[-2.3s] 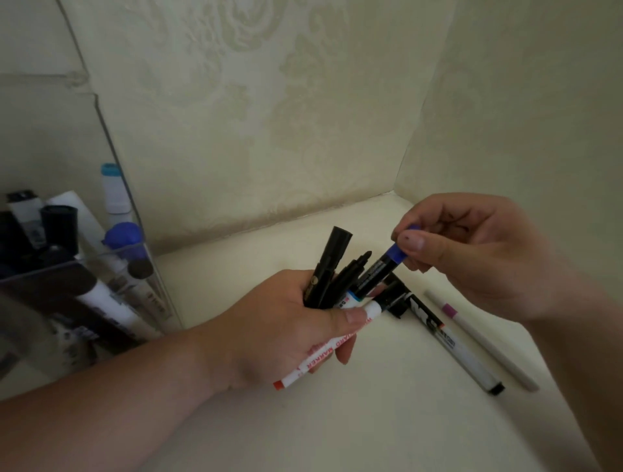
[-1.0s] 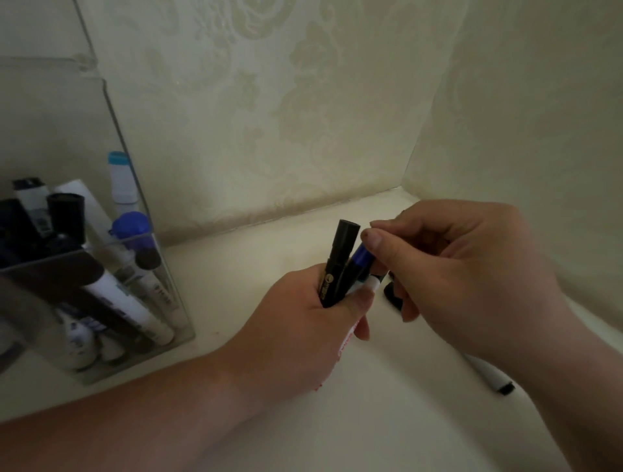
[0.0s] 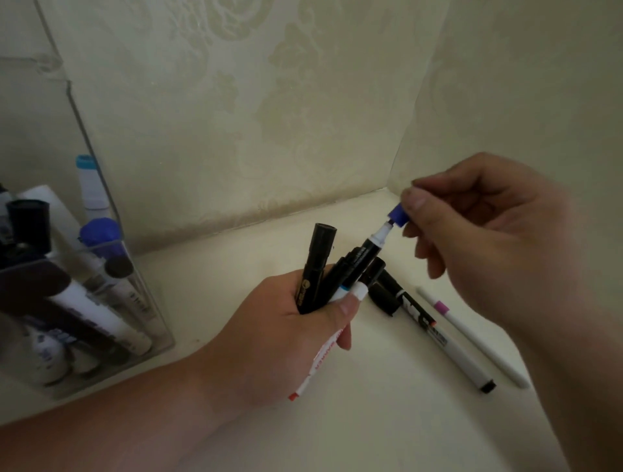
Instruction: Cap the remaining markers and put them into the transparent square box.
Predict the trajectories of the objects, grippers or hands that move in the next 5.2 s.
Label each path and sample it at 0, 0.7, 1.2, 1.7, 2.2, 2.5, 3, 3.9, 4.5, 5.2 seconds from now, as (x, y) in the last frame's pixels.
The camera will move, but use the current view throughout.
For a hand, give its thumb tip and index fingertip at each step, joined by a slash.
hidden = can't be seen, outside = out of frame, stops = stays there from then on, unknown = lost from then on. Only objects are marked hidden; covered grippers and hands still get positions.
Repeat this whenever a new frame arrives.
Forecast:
bunch of markers: (326, 297) (317, 290) (307, 276) (326, 284) (331, 290) (327, 290) (323, 290) (319, 282) (329, 281) (324, 283)
blue marker cap: (400, 213) (366, 214) (336, 195) (366, 210) (382, 206) (379, 207) (365, 202) (339, 194) (354, 230) (333, 220)
black marker cap: (385, 300) (385, 300) (371, 302) (385, 202) (351, 244) (344, 244) (342, 251) (314, 225) (331, 245) (326, 252)
left hand: (363, 288)/(337, 340) (358, 275)/(335, 325) (343, 262)/(334, 284) (349, 278)/(341, 316) (349, 286)/(342, 320) (349, 283)/(337, 327) (345, 286)/(334, 326) (341, 273)/(363, 283) (362, 312)/(356, 281) (346, 302)/(350, 290)
right hand: (405, 196)/(416, 203) (383, 203)/(374, 194) (354, 302)/(347, 276) (395, 181)/(414, 186) (352, 220)/(359, 237) (346, 230)/(365, 245) (341, 245)/(365, 257) (348, 240)/(333, 247) (338, 266)/(339, 249) (329, 277)/(329, 235)

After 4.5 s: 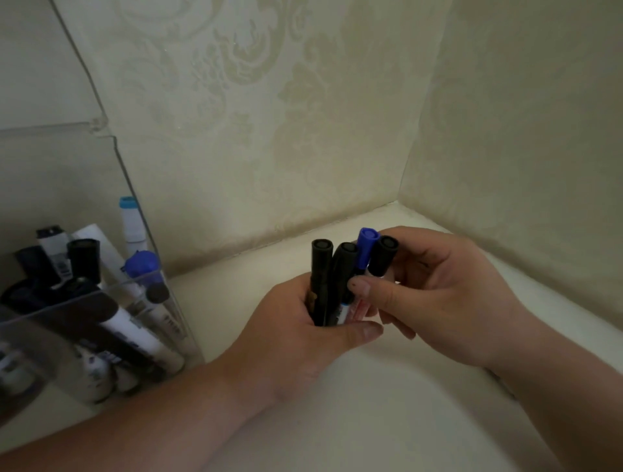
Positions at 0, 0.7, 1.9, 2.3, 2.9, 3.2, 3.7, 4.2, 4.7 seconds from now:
bunch of markers: (345, 297) (341, 299) (56, 229) (97, 245) (153, 266) (240, 260) (357, 251) stops
blue marker cap: (366, 247) (346, 239) hidden hidden hidden hidden (393, 208) stops
black-capped marker and white pen with pink band: (503, 383) (503, 383) (503, 383) (503, 383) (503, 383) (503, 383) (503, 383) (480, 266) (410, 70)
transparent square box with hinged lid: (103, 308) (103, 308) (103, 308) (103, 308) (125, 281) (287, 278) (359, 262) (351, 257) (351, 257)
left hand: (378, 326)/(371, 296) (362, 317)/(366, 305) outside outside/(16, 100) (158, 284)/(176, 264) (329, 278)/(357, 216) (396, 232)/(376, 197) (298, 203)/(317, 169) (384, 181)/(373, 122)
right hand: (352, 284)/(353, 267) (344, 295)/(342, 255) outside/(17, 159) outside/(37, 201) (181, 288)/(146, 258) (415, 204)/(434, 208) (472, 328)/(473, 315) (455, 273)/(470, 268) (379, 99)/(385, 84)

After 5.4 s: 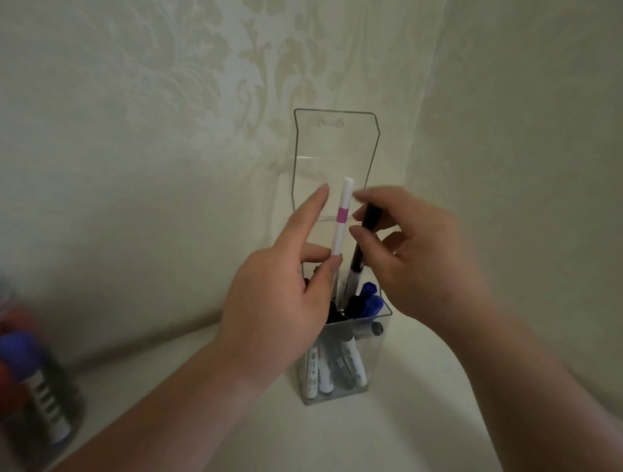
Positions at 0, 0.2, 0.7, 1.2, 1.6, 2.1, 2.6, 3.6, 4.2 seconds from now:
black-capped marker and white pen with pink band: (349, 261) (348, 275) (352, 295) (362, 288) hidden hidden hidden hidden hidden
transparent square box with hinged lid: (341, 323) (341, 323) (341, 323) (351, 307) (347, 303) (345, 280) (348, 283) (373, 267) (405, 235)
round clear jar of colored markers: (31, 380) (31, 380) (31, 380) (31, 380) (31, 380) (31, 380) (31, 380) (329, 286) (388, 245)
left hand: (341, 259)/(330, 184) (348, 272)/(348, 207) (348, 287)/(352, 259) (361, 360)/(317, 253) (344, 350)/(308, 256) (343, 312)/(323, 251) (42, 434)/outside (333, 315)/(292, 267) (388, 284)/(341, 247)
right hand: (356, 227)/(350, 192) (363, 225)/(342, 204) (351, 262)/(356, 279) (345, 326)/(367, 243) (408, 283)/(393, 223) (366, 260)/(354, 234) (296, 313)/(375, 251) (355, 282)/(410, 242) (389, 285)/(404, 271)

